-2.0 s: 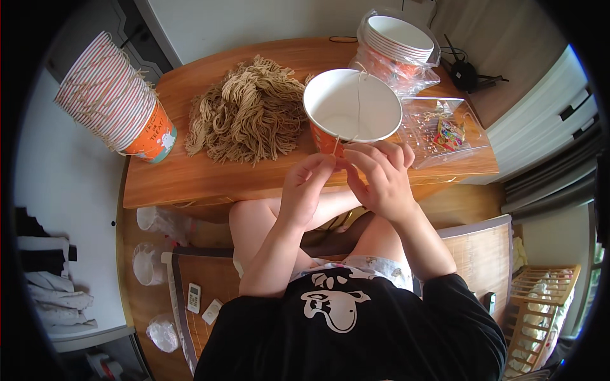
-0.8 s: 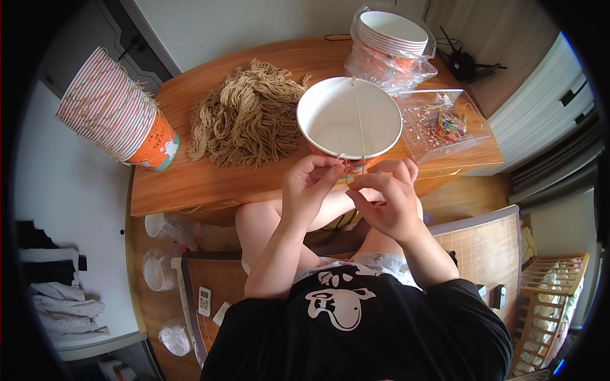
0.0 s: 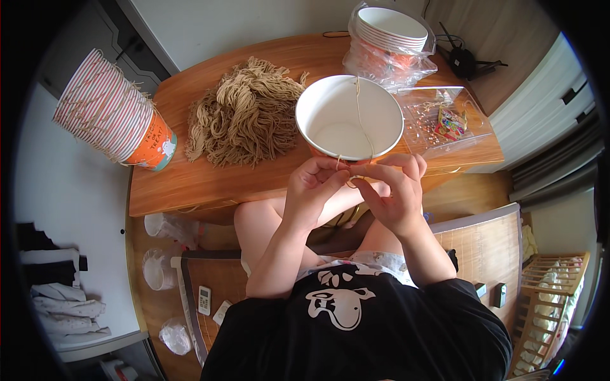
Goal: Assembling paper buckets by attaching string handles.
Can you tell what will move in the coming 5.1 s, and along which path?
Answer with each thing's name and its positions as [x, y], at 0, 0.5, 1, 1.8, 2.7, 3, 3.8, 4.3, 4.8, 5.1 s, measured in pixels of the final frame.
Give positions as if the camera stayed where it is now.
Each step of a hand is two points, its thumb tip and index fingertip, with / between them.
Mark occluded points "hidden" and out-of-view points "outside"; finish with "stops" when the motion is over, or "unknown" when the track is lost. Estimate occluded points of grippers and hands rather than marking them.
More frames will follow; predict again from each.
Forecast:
tan twine string: [370, 143] [366, 134] [363, 133] [363, 133] [362, 134] [363, 134] [368, 145] stops
left hand: [342, 176]/[341, 166] [333, 170]/[330, 161] [336, 169]/[333, 162] [333, 168]/[328, 158] [338, 170]/[339, 164] [336, 169]/[337, 163] [347, 165]/[352, 157] [343, 162]/[348, 153] [342, 168]/[345, 156] [359, 180]/[359, 169]
right hand: [358, 180]/[362, 167] [347, 170]/[343, 158] [348, 167]/[344, 155] [349, 165]/[347, 150] [352, 166]/[350, 151] [352, 165]/[350, 153] [362, 179]/[366, 165] [377, 186]/[397, 167] [371, 168]/[370, 156] [370, 172]/[376, 162]

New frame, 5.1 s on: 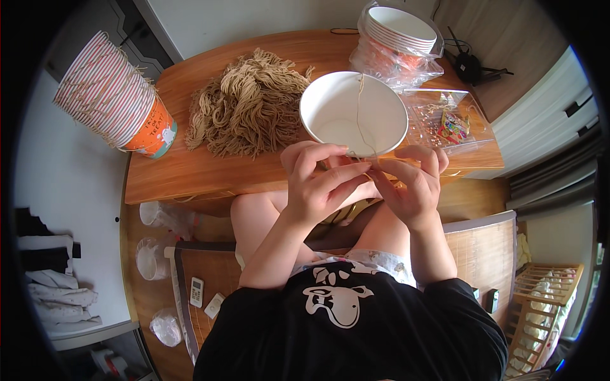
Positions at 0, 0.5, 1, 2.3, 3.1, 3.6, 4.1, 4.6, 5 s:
left hand: [361, 177]/[362, 165] [363, 176]/[363, 171] [351, 167]/[351, 167] [355, 167]/[356, 164] [364, 174]/[359, 169] [362, 168]/[361, 165] [364, 171]/[363, 166] [362, 166]/[364, 165] [360, 165]/[358, 165]
right hand: [373, 169]/[380, 159] [375, 175]/[382, 163] [383, 178]/[392, 165] [367, 181]/[365, 171] [379, 184]/[377, 177] [381, 181]/[378, 171] [375, 181]/[376, 169] [379, 183]/[374, 177] [375, 178]/[381, 163]

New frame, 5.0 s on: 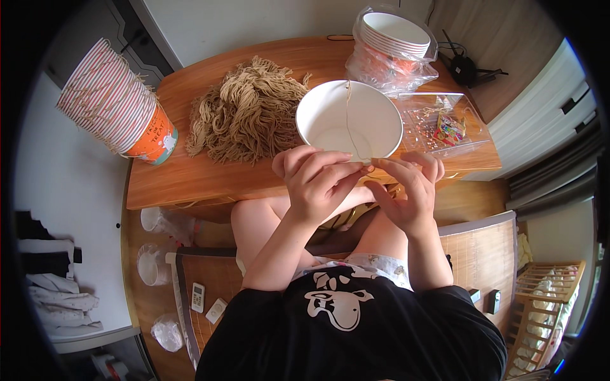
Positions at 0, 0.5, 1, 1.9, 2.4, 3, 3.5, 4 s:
orange paper bucket: [349, 125] [350, 124] [354, 121] [320, 188] [85, 109] hidden [80, 52] [88, 64]
left hand: [356, 169]/[354, 169] [367, 181]/[363, 173] [359, 176]/[354, 167] [304, 240]/[291, 230] [48, 176]/[49, 186] unknown
right hand: [371, 181]/[376, 167] [379, 181]/[380, 168] [383, 185]/[387, 171] [382, 174]/[376, 158] [222, 316]/[186, 312] [264, 375]/outside [384, 106]/[377, 85] [396, 46]/[396, 46]

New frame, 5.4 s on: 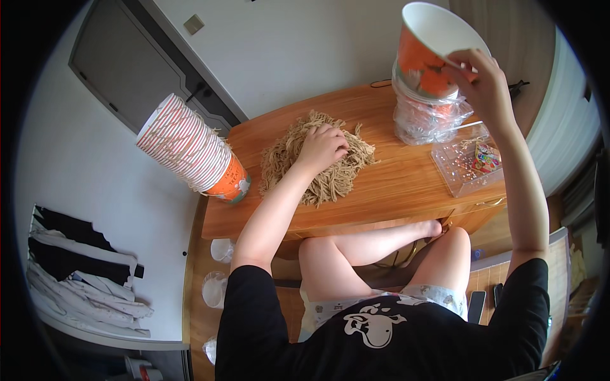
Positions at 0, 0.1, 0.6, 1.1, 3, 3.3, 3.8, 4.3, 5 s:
orange paper bucket: [438, 52] [431, 75] [384, 173] [369, 172] [375, 175] [375, 174] [370, 175] [367, 176] [371, 182]
tan twine string: hidden hidden [309, 180] [330, 264] [367, 212] [369, 211] [356, 185] [363, 199] [371, 227]
left hand: [344, 152]/[343, 148] [344, 151]/[341, 148] [285, 163]/[282, 162] [335, 227]/[345, 243] [365, 215]/[364, 216] [368, 213]/[366, 214] [367, 210]/[366, 212] [359, 213]/[366, 216] [363, 215]/[372, 214]
right hand: [449, 72]/[449, 61] [446, 106]/[446, 96] [384, 209]/[382, 202] [371, 209]/[366, 195] [390, 219]/[390, 200] [391, 218]/[392, 198] [378, 185]/[362, 175] [375, 196]/[364, 178] [372, 235]/[382, 225]

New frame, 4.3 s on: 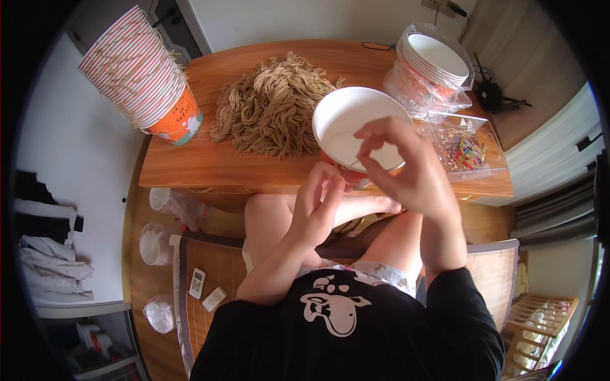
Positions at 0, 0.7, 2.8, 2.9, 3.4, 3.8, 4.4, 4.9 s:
orange paper bucket: [360, 135] [361, 142] [356, 152] stops
tan twine string: [349, 162] [346, 196] [331, 183] [331, 183] [331, 184] [338, 183] [330, 209] [335, 208]
left hand: [339, 177]/[343, 182] [342, 181]/[351, 181] [329, 195]/[328, 185] [330, 195]/[328, 185] [324, 191]/[323, 183] [332, 193]/[328, 185] [330, 192]/[332, 186] [333, 192]/[334, 187]
right hand: [366, 163]/[362, 137] [343, 205]/[359, 195] [341, 197]/[333, 183] [341, 197]/[333, 183] [340, 195]/[338, 188] [342, 192]/[342, 184] [344, 196]/[344, 187] [347, 194]/[349, 185]

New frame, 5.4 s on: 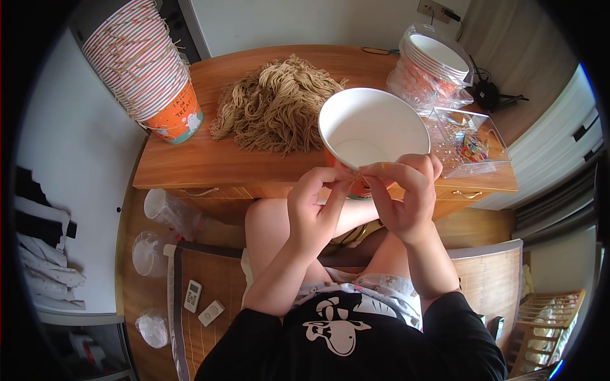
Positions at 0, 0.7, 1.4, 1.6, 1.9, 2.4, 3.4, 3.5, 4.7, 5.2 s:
orange paper bucket: [373, 137] [375, 138] [376, 139] [377, 139] [379, 140] [379, 137] [374, 141] [377, 139] [456, 137] [447, 115]
tan twine string: [358, 179] [350, 202] [353, 206] [358, 200] [367, 205] [374, 197] [379, 212] [393, 213] [459, 121] [469, 95]
left hand: [344, 181]/[345, 176] [348, 183]/[352, 177] [353, 181]/[361, 167] [359, 180]/[369, 172] [360, 180]/[371, 178] [363, 180]/[372, 171] [360, 181]/[360, 169] [369, 186]/[368, 166] [480, 142]/[483, 117] [467, 87]/[462, 73]
right hand: [366, 178]/[377, 164] [362, 186]/[375, 171] [373, 189]/[381, 182] [371, 204]/[375, 201] [376, 213]/[389, 215] [358, 213]/[389, 191] [392, 244]/[401, 226] [433, 214]/[431, 197] [468, 115]/[463, 115] [473, 119]/[465, 114]

